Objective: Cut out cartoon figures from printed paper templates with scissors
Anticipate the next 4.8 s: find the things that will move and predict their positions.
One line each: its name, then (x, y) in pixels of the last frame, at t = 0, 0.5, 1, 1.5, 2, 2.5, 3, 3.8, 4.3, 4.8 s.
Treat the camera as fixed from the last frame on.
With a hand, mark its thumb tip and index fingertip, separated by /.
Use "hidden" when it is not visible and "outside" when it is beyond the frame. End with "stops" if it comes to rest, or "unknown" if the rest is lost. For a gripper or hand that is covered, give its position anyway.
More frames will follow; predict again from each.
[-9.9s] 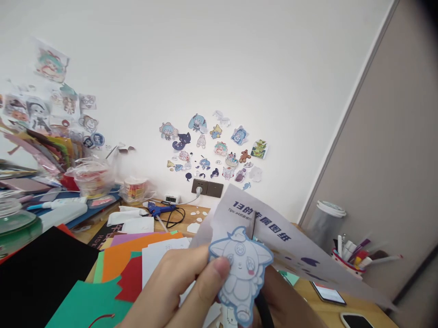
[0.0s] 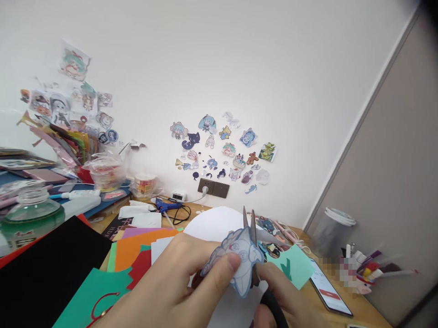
black-handled scissors: hidden (263, 226) (290, 247) hidden hidden outside hidden hidden hidden hidden
blue-outlined cartoon figure cutout: (236, 260) (230, 232) (247, 249) (254, 305) outside outside hidden hidden hidden hidden
thin white tape roll: hidden hidden hidden hidden (284, 304) (284, 304) (278, 299) (254, 286) (228, 318) (227, 314)
left hand: (233, 260)/(217, 291) (234, 228)/(218, 262) (239, 243)/(227, 278) (258, 314)/outside outside outside outside (216, 316)/(219, 293) (217, 309)/(219, 293) (218, 311)/(219, 297)

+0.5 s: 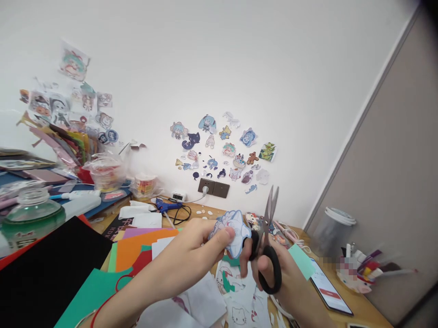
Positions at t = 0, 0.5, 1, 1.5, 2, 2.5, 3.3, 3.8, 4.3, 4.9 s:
black-handled scissors: (266, 228) (293, 248) hidden hidden outside hidden hidden hidden hidden hidden
blue-outlined cartoon figure cutout: (231, 232) (248, 249) (255, 305) outside outside hidden hidden hidden hidden hidden
thin white tape roll: hidden hidden hidden (284, 304) (284, 304) (279, 298) (254, 286) (229, 318) (228, 314) (228, 314)
left hand: (235, 228)/(219, 263) (240, 244)/(229, 278) (259, 314)/outside outside outside outside (217, 316)/(220, 293) (218, 309)/(220, 293) (219, 311)/(220, 297) outside/(225, 317)
right hand: (260, 261)/(246, 260) (255, 246)/(264, 246) (262, 291)/(269, 287) outside outside (277, 305)/(279, 295) (249, 298)/(250, 285) outside/(222, 314) (226, 318)/(223, 303) (224, 323)/(224, 309)

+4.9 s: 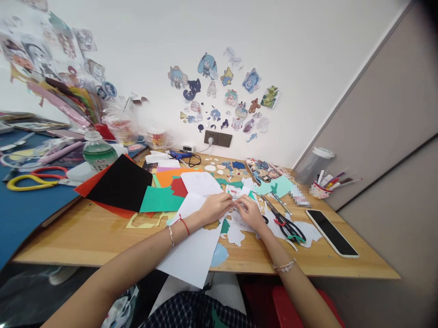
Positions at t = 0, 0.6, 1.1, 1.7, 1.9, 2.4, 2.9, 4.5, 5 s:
blue-outlined cartoon figure cutout: hidden hidden hidden hidden hidden hidden (239, 236) (239, 233) (243, 222)
left hand: (233, 209)/(234, 203) (232, 212)/(235, 205) (233, 214)/(235, 207) (233, 208)/(233, 202) (234, 207)/(234, 201) (236, 217)/(237, 211) (237, 230)/(236, 225) (238, 250)/(245, 230) (242, 226)/(240, 226)
right hand: (234, 204)/(233, 200) (235, 202)/(234, 198) (241, 201)/(240, 198) (239, 205)/(238, 198) (236, 208)/(235, 202) (241, 216)/(242, 218) (239, 238)/(239, 244) unknown

